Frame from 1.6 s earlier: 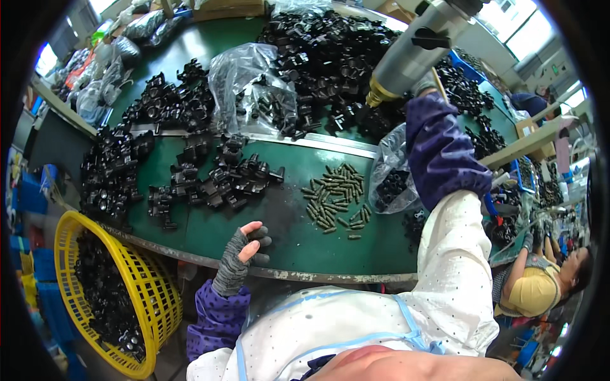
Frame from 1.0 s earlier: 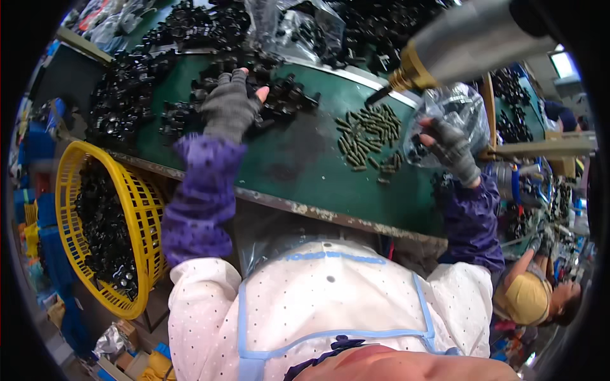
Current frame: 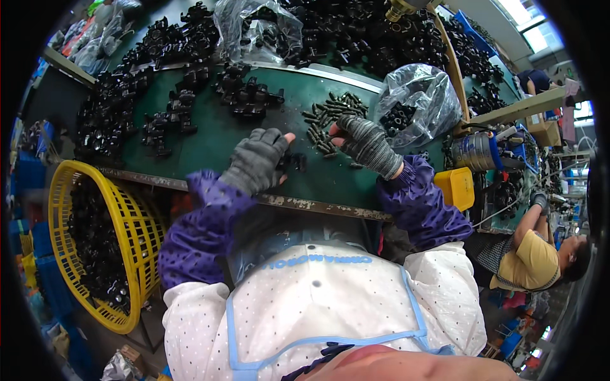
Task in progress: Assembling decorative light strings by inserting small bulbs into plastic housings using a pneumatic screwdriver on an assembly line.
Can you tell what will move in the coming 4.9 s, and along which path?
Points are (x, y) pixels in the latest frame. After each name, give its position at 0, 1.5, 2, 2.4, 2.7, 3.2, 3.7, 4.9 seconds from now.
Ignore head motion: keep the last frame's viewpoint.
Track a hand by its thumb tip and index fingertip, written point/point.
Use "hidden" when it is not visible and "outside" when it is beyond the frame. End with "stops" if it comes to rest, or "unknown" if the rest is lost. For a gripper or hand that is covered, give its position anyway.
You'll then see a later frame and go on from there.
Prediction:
silver pneumatic screwdriver: (405, 8) (374, 60) (373, 83) (373, 102) (406, 92) hidden hidden hidden
black plastic housing: (288, 163) (309, 153) (308, 153) (325, 148) (305, 166) (301, 171) (294, 168) (296, 165)
left hand: (280, 174)/(291, 140) (305, 156)/(303, 120) (303, 154)/(304, 116) (319, 154)/(320, 117) (300, 172)/(303, 136) (292, 182)/(301, 143) (283, 179)/(299, 151) (294, 178)/(308, 159)
right hand: (335, 141)/(333, 128) (382, 71)/(353, 31) (426, 122)/(405, 67) (395, 105)/(363, 36) (419, 134)/(394, 59) (374, 167)/(394, 145) (437, 168)/(436, 166) (311, 154)/(306, 149)

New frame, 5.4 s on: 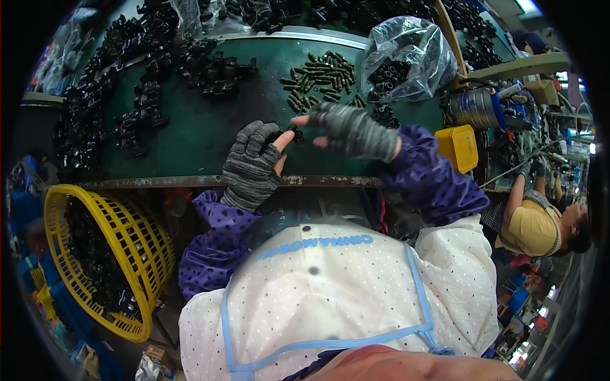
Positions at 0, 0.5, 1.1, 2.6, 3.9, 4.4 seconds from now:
black plastic housing: (288, 139) (281, 133) (278, 146) (292, 90) hidden hidden
black plastic housing: (223, 76) (223, 76) (223, 76) (223, 76) (226, 108) (271, 133)
left hand: (278, 153)/(292, 132) (276, 148)/(277, 117) (270, 151)/(272, 129) (250, 125)/(268, 99) (220, 109)/(217, 92) (262, 139)/(261, 96)
right hand: (312, 134)/(300, 121) (364, 93)/(358, 86) (329, 117)/(323, 100) (302, 83)/(283, 87) (334, 50)/(327, 45) (337, 79)/(333, 72)

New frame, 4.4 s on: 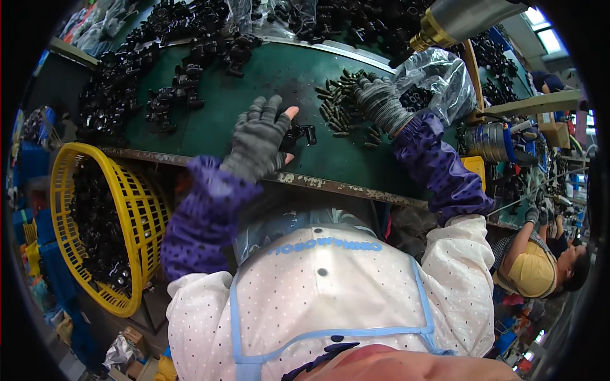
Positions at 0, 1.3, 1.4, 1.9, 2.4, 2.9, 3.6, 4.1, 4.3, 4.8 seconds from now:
silver pneumatic screwdriver: (462, 17) (362, 2) (383, 4) (406, 39) (410, 31) stops
black plastic housing: (295, 136) (305, 131) (315, 128) (320, 133) (313, 149) (315, 143) (308, 142) stops
left hand: (285, 141)/(291, 99) (302, 140)/(295, 103) (311, 137)/(307, 98) (314, 139)/(310, 99) (298, 159)/(311, 123) (299, 154)/(312, 129) (299, 155)/(318, 137) (302, 156)/(321, 138) (297, 159)/(317, 141) (300, 152)/(307, 122)
right hand: (360, 96)/(357, 89) outside outside (397, 45)/(367, 3) (390, 114)/(385, 95) (399, 132)/(399, 119) (329, 136)/(324, 125) (328, 141)/(323, 131) (332, 151)/(320, 135) (372, 115)/(373, 104)

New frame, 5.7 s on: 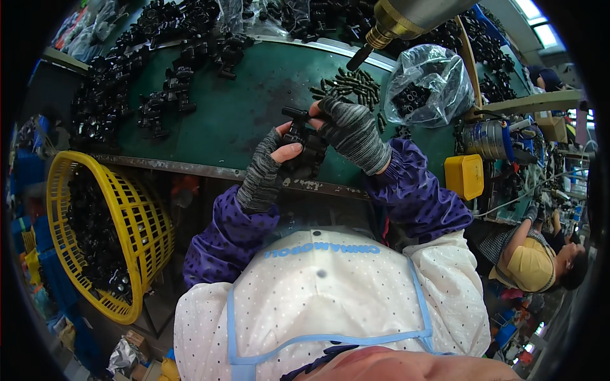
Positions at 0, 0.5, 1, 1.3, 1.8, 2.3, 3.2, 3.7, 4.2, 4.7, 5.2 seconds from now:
silver pneumatic screwdriver: (415, 13) (415, 13) (415, 13) (415, 13) (415, 13) (415, 13) (415, 13) (415, 13) (396, 21) (403, 43) (422, 6)
black plastic housing: (303, 143) (302, 137) (401, 45) outside hidden hidden hidden hidden hidden hidden hidden
black plastic housing: (231, 54) (231, 54) (231, 54) (231, 54) (262, 51) (282, 135) (308, 139) (305, 142) (307, 134) (322, 136) (311, 145)
left hand: (296, 144)/(303, 124) (295, 137)/(296, 116) (266, 138)/(270, 119) (252, 125)/(249, 109) (265, 56)/(264, 42) (277, 142)/(280, 101) (307, 145)/(309, 110) (304, 149)/(299, 109) (302, 141)/(296, 105) (315, 139)/(313, 96) (295, 155)/(311, 122)
right hand: (312, 124)/(313, 111) (329, 117)/(327, 91) (408, 42)/(402, 46) outside (365, 79)/(361, 66) (336, 86)/(334, 78) (320, 143)/(332, 134) (320, 132)/(338, 135) outside (398, 50)/outside (402, 128)/(407, 122)

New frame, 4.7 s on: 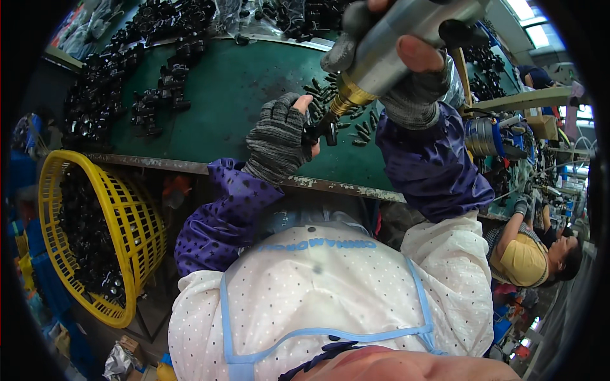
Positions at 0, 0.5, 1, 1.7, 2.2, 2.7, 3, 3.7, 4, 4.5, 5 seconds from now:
silver pneumatic screwdriver: (396, 43) (414, 7) stops
black plastic housing: (315, 133) (305, 142) (304, 143) (300, 144) (300, 144) (302, 144) (293, 137) (299, 139) (298, 133) (382, 90) hidden
clear plastic bag of black parts: (259, 19) (259, 19) (259, 19) (259, 19) (259, 19) (259, 19) (259, 19) (259, 19) (259, 19) (259, 19) (253, 1)
left hand: (309, 137)/(307, 95) (288, 153)/(305, 120) (290, 155)/(304, 132) (289, 159)/(310, 139) (290, 158)/(311, 140) (291, 155)/(304, 126) (288, 147)/(291, 117) (291, 140)/(299, 125) (299, 140)/(296, 119) (319, 115)/(320, 95) (280, 46)/(272, 30)
right hand: (392, 48)/(367, 1) (393, 126)/(398, 120) (396, 132)/(400, 123) (319, 142)/(314, 128) (321, 141)/(314, 133) (387, 110)/(393, 102) (363, 113)/(359, 103) (308, 120)/(307, 108) (303, 115)/(307, 100) (383, 78)/(374, 85) (322, 24)/(313, 16)

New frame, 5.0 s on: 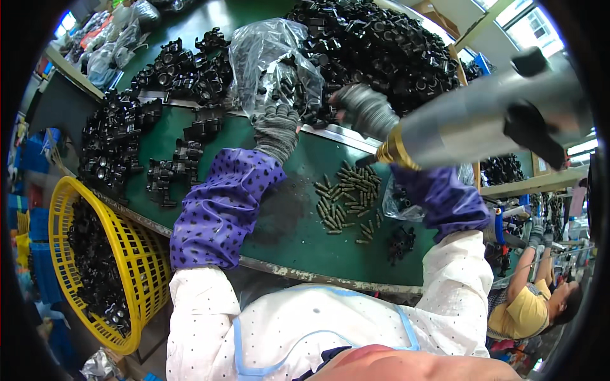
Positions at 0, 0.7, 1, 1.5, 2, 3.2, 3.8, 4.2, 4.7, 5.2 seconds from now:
silver pneumatic screwdriver: (481, 119) (481, 119) (481, 119) (481, 119) (481, 119) (481, 119) (481, 119) (481, 119) (452, 123) (416, 128)
black plastic housing: (188, 160) (188, 160) (188, 160) (188, 160) (191, 153) (293, 232) (296, 238) (305, 241) (299, 232) (307, 236)
clear plastic bag of black parts: (274, 71) (267, 72) (258, 78) (257, 83) (252, 118) stops
left hand: (298, 124)/(291, 105) (285, 121)/(281, 106) (278, 133)/(273, 124) (285, 152)/(278, 149) (218, 159)/(208, 137) (287, 235)/(288, 201) (294, 235)/(298, 202) (304, 234)/(306, 205) (300, 227)/(299, 195) (306, 230)/(310, 197)
right hand: (341, 108)/(333, 97) (304, 132)/(295, 115) (295, 142)/(283, 128) (278, 146)/(276, 140) (327, 178)/(323, 155) (351, 207)/(343, 191) (308, 235)/(314, 222) (319, 234)/(317, 220) (454, 61)/(462, 31) (400, 189)/(390, 123)

